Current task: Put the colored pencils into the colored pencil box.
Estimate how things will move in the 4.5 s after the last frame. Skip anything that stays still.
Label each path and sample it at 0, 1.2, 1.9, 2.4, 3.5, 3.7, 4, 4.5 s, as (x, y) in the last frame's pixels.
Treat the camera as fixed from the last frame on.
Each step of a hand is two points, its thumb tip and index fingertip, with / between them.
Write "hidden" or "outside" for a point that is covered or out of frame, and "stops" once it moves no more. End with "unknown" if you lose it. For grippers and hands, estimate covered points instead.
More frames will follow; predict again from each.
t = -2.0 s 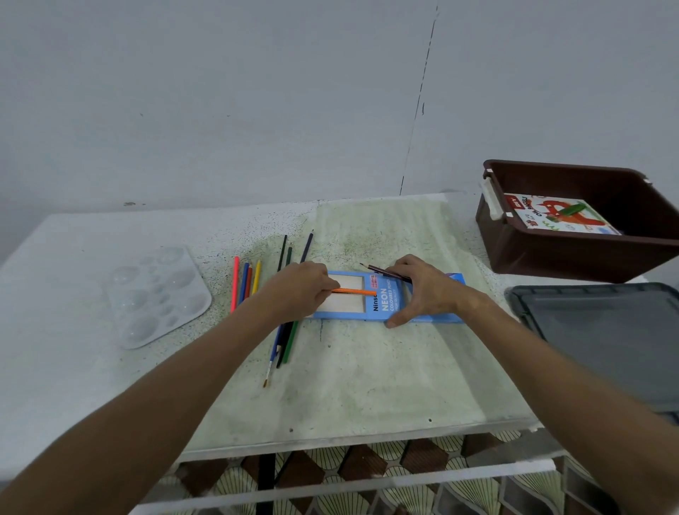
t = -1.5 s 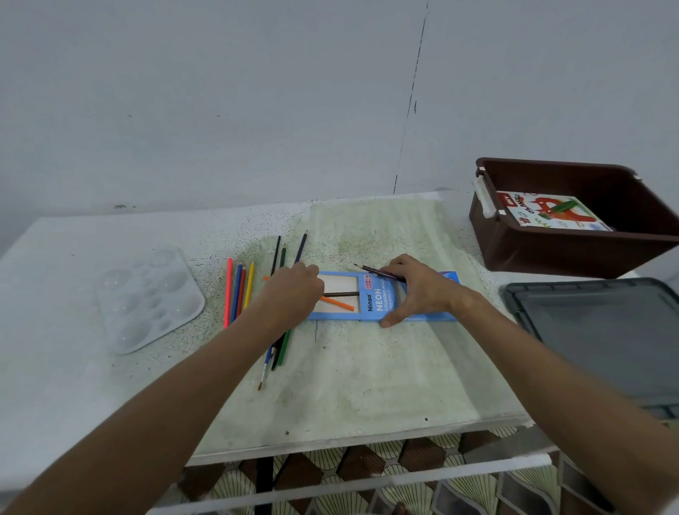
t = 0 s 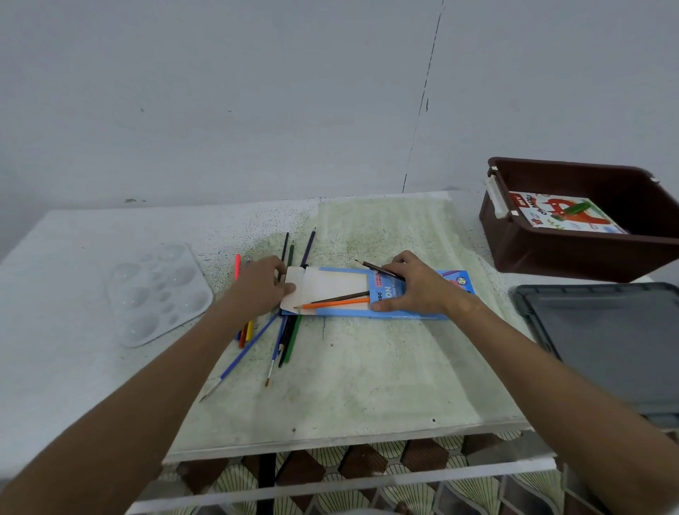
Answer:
blue colored pencil box: (380, 293) (379, 296) (381, 294) (382, 294) (402, 301) (404, 300) (405, 299) (397, 300)
orange and brown pencils: (335, 302) (335, 302) (335, 302) (335, 302) (362, 290) (364, 289) (362, 288) (353, 288)
pair of dark brown and black pencils: (385, 272) (356, 275) (340, 278) (332, 278) (363, 284) (366, 283) (362, 282) (356, 280)
left hand: (293, 283)/(283, 273) (319, 266)/(317, 273) (317, 274)/(311, 268) (305, 283)/(293, 250) (343, 285)/(341, 284) (339, 280)/(338, 285) (338, 278)/(334, 284) (251, 270)/(254, 262)
right hand: (372, 305)/(378, 270) (362, 295)/(368, 257) (374, 320)/(382, 269) (375, 321)/(382, 270) (393, 327)/(397, 275) (393, 327)/(399, 274) (393, 328)/(399, 275) (359, 283)/(359, 263)

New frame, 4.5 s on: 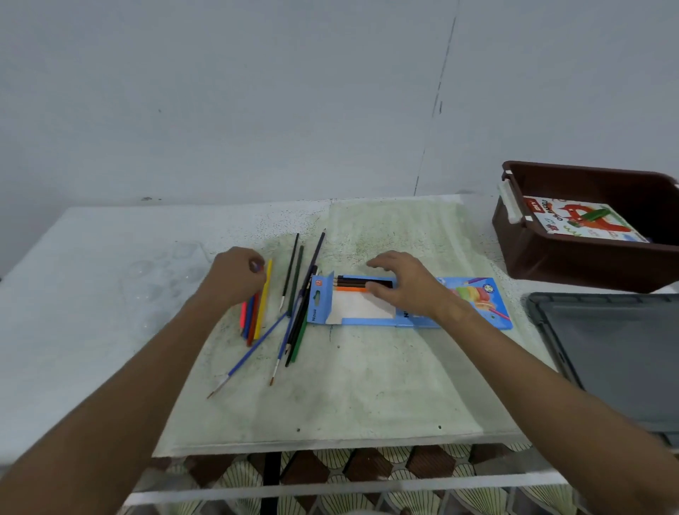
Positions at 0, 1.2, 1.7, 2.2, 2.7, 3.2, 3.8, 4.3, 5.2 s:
pink and blue pencils: (246, 314) (244, 303) (238, 300) (233, 312) (204, 309) (194, 310) (328, 260) (336, 277) (365, 307)
yellow and red pencils: (260, 303) (243, 304) (240, 302) (242, 301) (240, 304) (234, 306) (391, 281) (434, 299) (433, 303)
left hand: (260, 270)/(263, 262) (236, 306)/(253, 304) (249, 276)/(240, 281) (246, 294)/(229, 299) (219, 289)/(214, 291) (212, 291)/(209, 290) (327, 247)/(326, 250) (326, 264)/(324, 270) (353, 301)/(357, 293)
right hand: (366, 286)/(367, 265) (263, 297)/(259, 293) (252, 298)/(277, 304) (253, 296)/(275, 302) (256, 306)/(262, 300) (252, 301)/(250, 305) (389, 278)/(386, 271) (408, 293)/(408, 288) (408, 295)/(408, 289)

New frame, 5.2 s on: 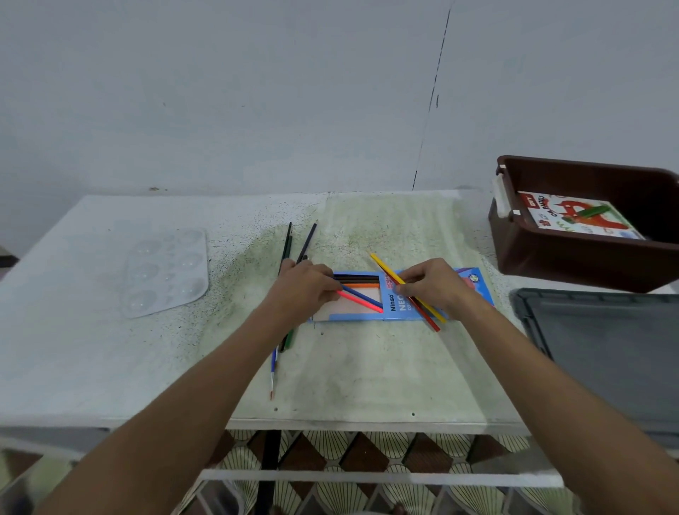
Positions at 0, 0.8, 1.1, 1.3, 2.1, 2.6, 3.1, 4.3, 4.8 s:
pink and blue pencils: (346, 294) (357, 299) (355, 296) (353, 288) (343, 280) stops
yellow and red pencils: (407, 291) (408, 292) (407, 292) (406, 294) (368, 281) (336, 296) (355, 297) (360, 296) (349, 291)
left hand: (339, 290)/(345, 283) (357, 297)/(356, 289) (363, 295)/(344, 292) (365, 291)/(345, 280) (343, 276)/(344, 271) (302, 283)/(313, 276) (334, 296)/(345, 280) (340, 290)/(337, 298) (308, 258)/(313, 251)
right hand: (394, 286)/(396, 280) (393, 287)/(396, 280) (393, 287)/(396, 283) (392, 290)/(393, 284) (375, 287)/(370, 273) (383, 319)/(390, 270) (378, 316)/(390, 269) (383, 314)/(394, 269) (379, 307)/(389, 267)

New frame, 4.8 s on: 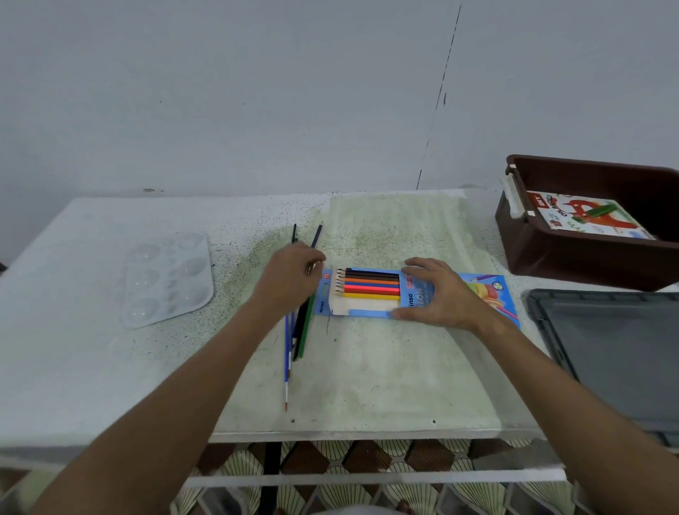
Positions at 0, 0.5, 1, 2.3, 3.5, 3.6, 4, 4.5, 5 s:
green and black pencils: (303, 325) (303, 325) (277, 322) (272, 283) (258, 303) (246, 306) (171, 316) (148, 315) (111, 290)
dark green and purple pencils: (313, 240) (313, 240) (313, 240) (302, 255) (305, 250) (304, 260) (283, 263) (271, 275) (259, 268)
left hand: (319, 263)/(323, 255) (283, 326)/(279, 328) (299, 321)/(293, 324) (305, 262)/(297, 270) (304, 297)/(297, 300) (295, 300)/(289, 303) (239, 290)/(235, 297) (230, 288)/(228, 290) (211, 261)/(211, 257)
right hand: (393, 312)/(401, 270) (322, 303)/(321, 296) (325, 286)/(322, 281) (306, 242)/(311, 236) (310, 256)/(317, 251) (310, 257)/(320, 253) (289, 254)/(298, 251) (277, 272)/(292, 267) (274, 267)/(274, 260)

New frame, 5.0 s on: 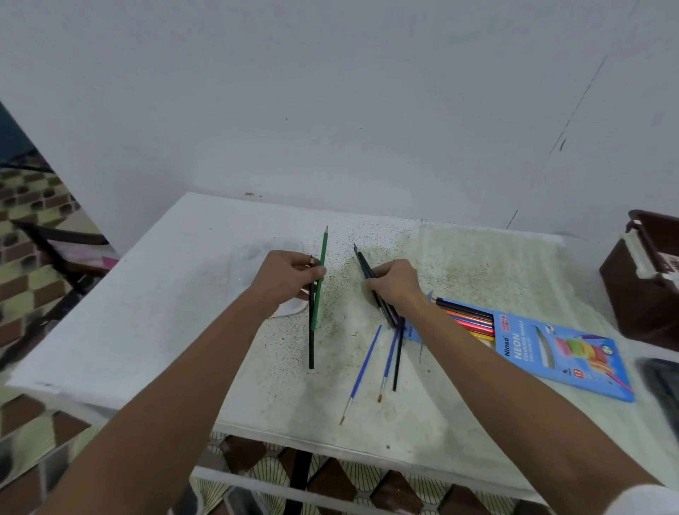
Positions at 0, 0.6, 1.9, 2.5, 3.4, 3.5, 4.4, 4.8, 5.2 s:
green and black pencils: (316, 295) (475, 269) (509, 338) (511, 352) (502, 345) (503, 345) (508, 345) (516, 346) (516, 346)
dark green and purple pencils: (377, 287) (508, 303) (533, 340) (533, 341) (533, 340) (532, 340) (535, 341) (519, 335) (489, 329)
left hand: (322, 271)/(320, 267) (434, 250)/(431, 251) (440, 298)/(443, 305) (455, 335)/(445, 330) (435, 330)/(461, 313) (443, 331)/(449, 326) (449, 324)/(454, 328) (466, 321)/(473, 292) (449, 335)/(466, 324)
right hand: (370, 285)/(369, 278) (494, 297)/(492, 291) (512, 335)/(505, 325) (511, 335)/(505, 325) (510, 334)/(503, 322) (510, 334)/(504, 322) (515, 335)/(510, 321) (509, 337)/(501, 324) (497, 338)/(483, 323)

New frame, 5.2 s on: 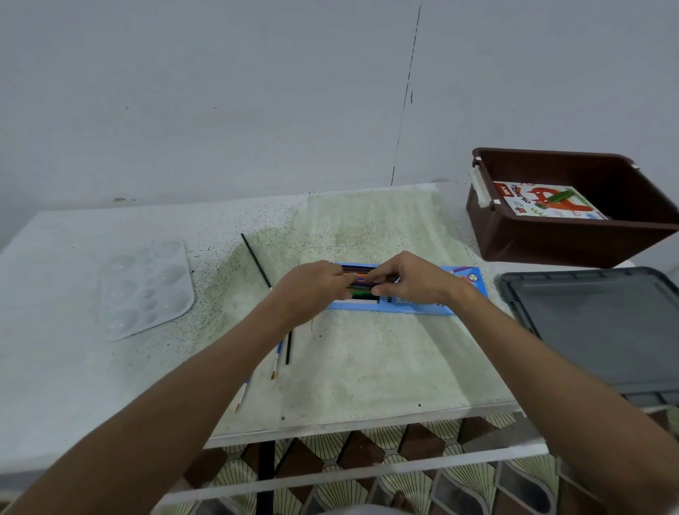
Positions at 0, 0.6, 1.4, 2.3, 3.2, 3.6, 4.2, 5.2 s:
dark green and purple pencils: (366, 284) (319, 293) (344, 301) (335, 296) (337, 292) (349, 297) (357, 298) (357, 298)
left hand: (336, 298)/(348, 284) (293, 291)/(299, 276) (338, 301)/(333, 299) (326, 301)/(318, 271) (303, 293)/(304, 263) (323, 291)/(327, 285) (327, 288)/(309, 258) (341, 286)/(335, 276)
right hand: (374, 290)/(363, 279) (387, 315)/(388, 263) (384, 314)/(385, 266) (353, 304)/(350, 278) (345, 297)/(341, 290) (369, 305)/(369, 260) (380, 313)/(388, 263) (374, 310)/(385, 264)

